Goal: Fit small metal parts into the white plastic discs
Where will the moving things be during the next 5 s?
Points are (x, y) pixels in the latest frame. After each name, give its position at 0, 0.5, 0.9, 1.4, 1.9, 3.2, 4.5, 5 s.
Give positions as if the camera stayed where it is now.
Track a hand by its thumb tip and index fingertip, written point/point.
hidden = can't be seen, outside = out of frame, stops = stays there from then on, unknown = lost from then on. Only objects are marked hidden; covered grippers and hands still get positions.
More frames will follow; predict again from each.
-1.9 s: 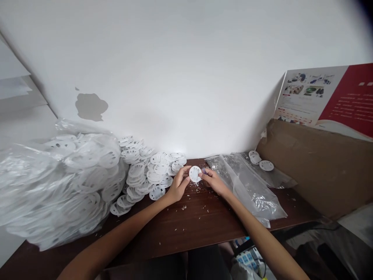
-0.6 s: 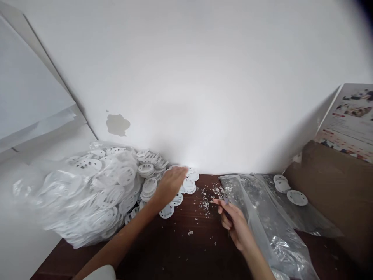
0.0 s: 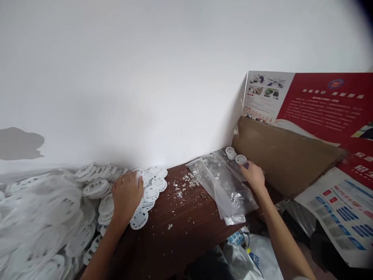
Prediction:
white plastic disc: (136, 178) (170, 201) (159, 197) (149, 189) (137, 180) hidden (97, 188) (97, 188)
white plastic disc: (241, 159) (239, 162) (237, 166) (224, 203) (226, 205) (213, 199) (197, 201) (181, 182)
purple-handled screwdriver: (246, 165) (246, 168) (246, 171) (235, 209) (236, 213) (224, 201) (208, 197) (190, 173)
left hand: (141, 179)/(139, 173) (177, 216)/(179, 207) (176, 203)/(178, 195) (175, 207)/(174, 202) (144, 176)/(142, 174) (105, 179)/(104, 175) (146, 191)/(140, 180) (181, 181)/(179, 179)

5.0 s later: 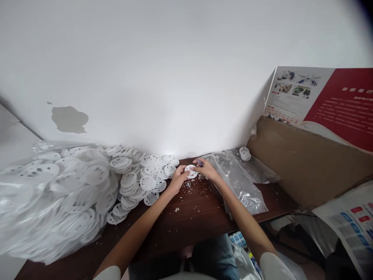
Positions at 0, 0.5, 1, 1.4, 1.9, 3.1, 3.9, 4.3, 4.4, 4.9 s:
white plastic disc: (191, 171) (191, 170) (188, 170) (190, 171) (183, 168) (192, 175) stops
purple-handled screwdriver: (200, 163) (206, 168) (198, 169) (199, 168) (199, 171) (201, 169) (198, 170) (198, 171) (198, 171) (197, 174)
left hand: (191, 170)/(190, 168) (190, 170)/(187, 170) (189, 170)/(186, 169) (189, 169)/(188, 171) (181, 167)/(183, 165) (191, 172)/(193, 169) stops
right hand: (192, 166)/(194, 163) (203, 171)/(203, 171) (194, 172)/(193, 172) (193, 170)/(197, 172) (196, 173)/(195, 174) (194, 169)/(193, 166) (193, 170)/(192, 170) (194, 171)/(192, 170) stops

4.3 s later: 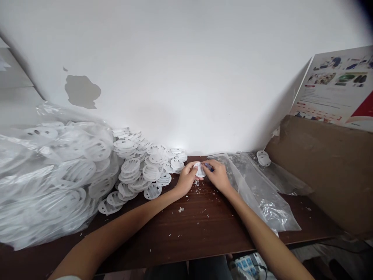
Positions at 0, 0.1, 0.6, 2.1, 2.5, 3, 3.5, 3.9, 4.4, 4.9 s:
purple-handled screwdriver: (209, 166) (209, 167) (207, 171) (207, 167) (206, 168) (208, 166) (219, 164) (214, 163) (212, 165) (212, 167)
left hand: (199, 165)/(200, 163) (199, 166)/(200, 163) (199, 166)/(199, 162) (198, 167)/(197, 167) (199, 167)/(197, 167) (189, 162)/(199, 169) (194, 162)/(195, 162) stops
right hand: (204, 166)/(201, 165) (205, 166)/(201, 164) (204, 169)/(199, 164) (199, 168)/(199, 165) (199, 168)/(199, 166) (200, 167)/(201, 164) (225, 154)/(219, 163) (217, 156)/(214, 163) (213, 164)/(213, 168) (212, 164)/(212, 168)

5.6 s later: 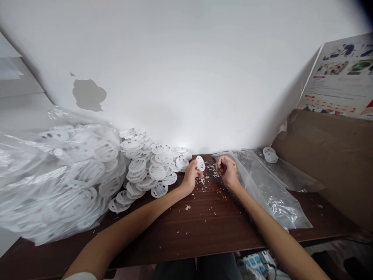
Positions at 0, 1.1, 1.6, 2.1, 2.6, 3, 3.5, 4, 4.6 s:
purple-handled screwdriver: (219, 163) (219, 164) (219, 164) (216, 169) (213, 166) (212, 166) stops
left hand: (196, 159)/(199, 165) (193, 158)/(199, 166) (192, 158)/(200, 166) (193, 158)/(199, 165) (189, 158)/(197, 162) stops
right hand: (220, 161)/(219, 165) (218, 164)/(216, 167) (217, 164)/(215, 167) (214, 168)/(213, 175) (215, 165)/(212, 170) (214, 165)/(211, 169) (213, 165)/(210, 169) stops

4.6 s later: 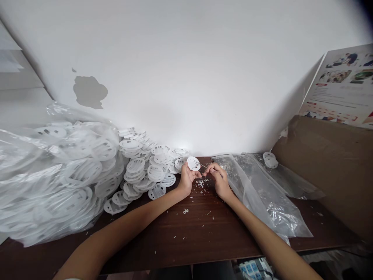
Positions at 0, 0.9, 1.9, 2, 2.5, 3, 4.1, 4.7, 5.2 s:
white plastic disc: (194, 163) (192, 163) (195, 166) (195, 165) (206, 162) (206, 158) (195, 166) stops
purple-handled screwdriver: (210, 170) (209, 169) (211, 170) (211, 170) (220, 165) (219, 164) (203, 171) (202, 172) (212, 169)
left hand: (187, 161)/(195, 163) (186, 161)/(194, 162) (189, 161)/(199, 165) (189, 161)/(199, 165) (207, 168)/(205, 158) (207, 167)/(206, 158) (198, 168)/(196, 158) (198, 169)/(197, 160) (199, 171)/(198, 162)
right hand: (211, 169)/(207, 173) (210, 169)/(206, 173) (212, 169)/(209, 174) (212, 168)/(210, 174) (220, 158)/(217, 159) (215, 159)/(212, 166) (203, 171)/(201, 173) stops

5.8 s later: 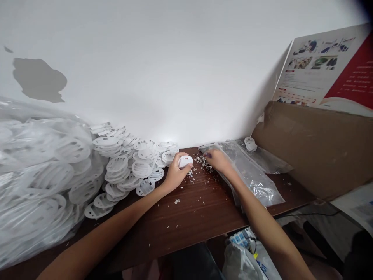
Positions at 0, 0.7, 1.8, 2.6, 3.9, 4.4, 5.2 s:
left hand: (192, 164)/(187, 156) (187, 161)/(184, 155) (186, 160)/(184, 155) (187, 160)/(184, 156) (190, 163)/(189, 157) stops
right hand: (207, 156)/(204, 158) (205, 159)/(202, 160) (204, 162)/(204, 160) (202, 164)/(201, 165) (208, 163)/(206, 164) (207, 157)/(209, 160) (207, 164)/(208, 165)

